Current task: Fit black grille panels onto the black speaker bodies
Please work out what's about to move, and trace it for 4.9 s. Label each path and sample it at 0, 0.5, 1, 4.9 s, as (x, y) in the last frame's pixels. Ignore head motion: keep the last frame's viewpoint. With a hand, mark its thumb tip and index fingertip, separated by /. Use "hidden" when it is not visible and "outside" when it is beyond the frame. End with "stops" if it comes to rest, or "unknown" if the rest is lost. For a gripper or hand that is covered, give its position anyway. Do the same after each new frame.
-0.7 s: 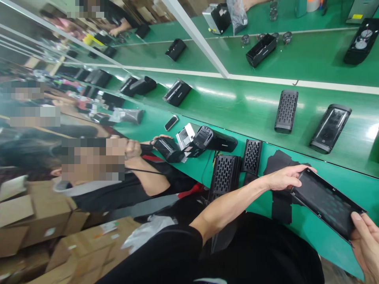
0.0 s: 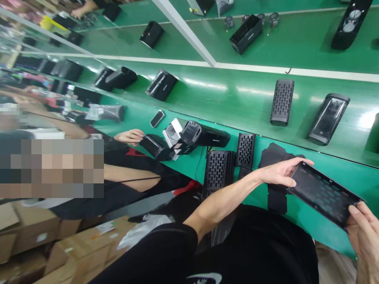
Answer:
black speaker body: outside outside outside (373, 174)
black perforated grille panel: (324, 195) (324, 192) (307, 156) (312, 209)
left hand: (300, 189)/(315, 167) (295, 180)/(312, 162) (293, 168)/(314, 136) (312, 182)/(336, 166)
right hand: (347, 207)/(351, 210) (347, 204)/(353, 205) outside unknown

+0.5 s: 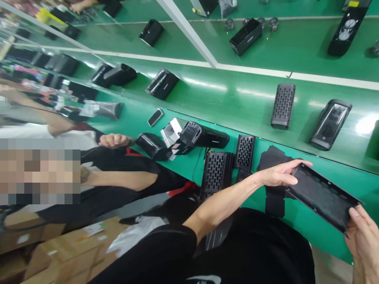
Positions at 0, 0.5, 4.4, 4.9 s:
black speaker body: outside outside (358, 193) (349, 199)
black perforated grille panel: (324, 197) (308, 162) (322, 209) hidden
left hand: (296, 185)/(313, 167) (295, 173)/(315, 141) (315, 188)/(337, 172) (317, 200)/(333, 181)
right hand: (347, 210)/(352, 211) outside unknown

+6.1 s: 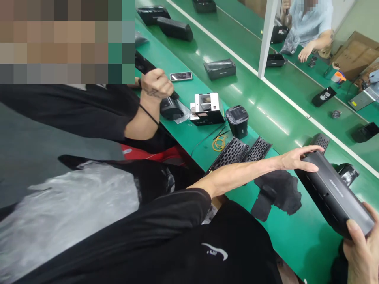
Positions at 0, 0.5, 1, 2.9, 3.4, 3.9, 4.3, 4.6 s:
black speaker body: (335, 193) (344, 198) (333, 197) hidden hidden (326, 165) stops
black perforated grille panel: (257, 151) (257, 151) (257, 151) (257, 151) (257, 153) (258, 155) (255, 181) (316, 212)
left hand: (319, 173)/(326, 151) (314, 175)/(314, 157) (312, 177)/(318, 153) unknown
right hand: (348, 218)/(369, 207) (323, 204)/(352, 195) (345, 219)/(374, 203) (271, 173)/(273, 181) unknown

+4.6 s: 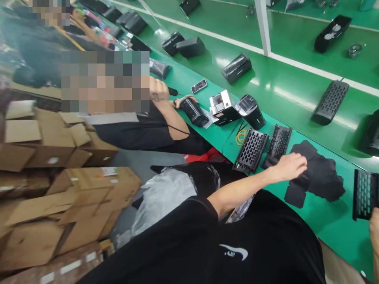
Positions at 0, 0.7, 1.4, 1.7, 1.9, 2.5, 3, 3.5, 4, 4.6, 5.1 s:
black perforated grille panel: (366, 194) (356, 191) (356, 191) (356, 191) (356, 191) (356, 191) (347, 192) (356, 194) stops
black mesh cloth piece: hidden (308, 172) (306, 164) (333, 161) (337, 172) (357, 206) (343, 192) (354, 195) stops
left hand: (304, 169)/(303, 166) (300, 181)/(296, 177) (295, 177)/(291, 176) (306, 169)/(300, 166) (340, 169)/(329, 168) (361, 191)/(348, 185) (348, 180)/(352, 173) (353, 177)/(349, 169) (345, 177)/(344, 169) (345, 170)/(343, 167) (339, 178)/(346, 168)
right hand: (371, 208)/(374, 201) (307, 184)/(313, 180) (313, 154)/(313, 159) (346, 160)/(335, 163) (344, 175)/(340, 177) (362, 214)/(353, 219) (355, 208)/(355, 217) (371, 206)/(368, 208) (378, 210)/(372, 205) outside/(376, 205) (378, 209)/(375, 205)

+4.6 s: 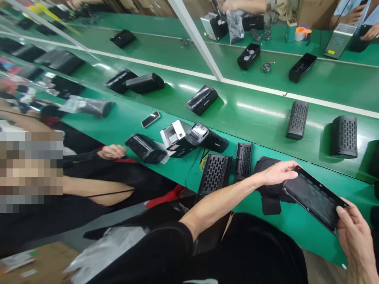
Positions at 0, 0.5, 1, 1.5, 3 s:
black perforated grille panel: (315, 198) (316, 199) (315, 194) (312, 190) (312, 185)
black mesh cloth piece: (314, 199) (315, 200) (314, 195) (311, 191) (311, 186)
left hand: (301, 176)/(302, 173) (297, 187)/(303, 173) (296, 184)/(303, 171) (293, 181)/(300, 169) (293, 175)/(297, 166)
right hand: (338, 206)/(337, 199) (336, 204)/(336, 200) (329, 204)/(332, 207) (328, 199)/(330, 202) (333, 192)/(332, 196)

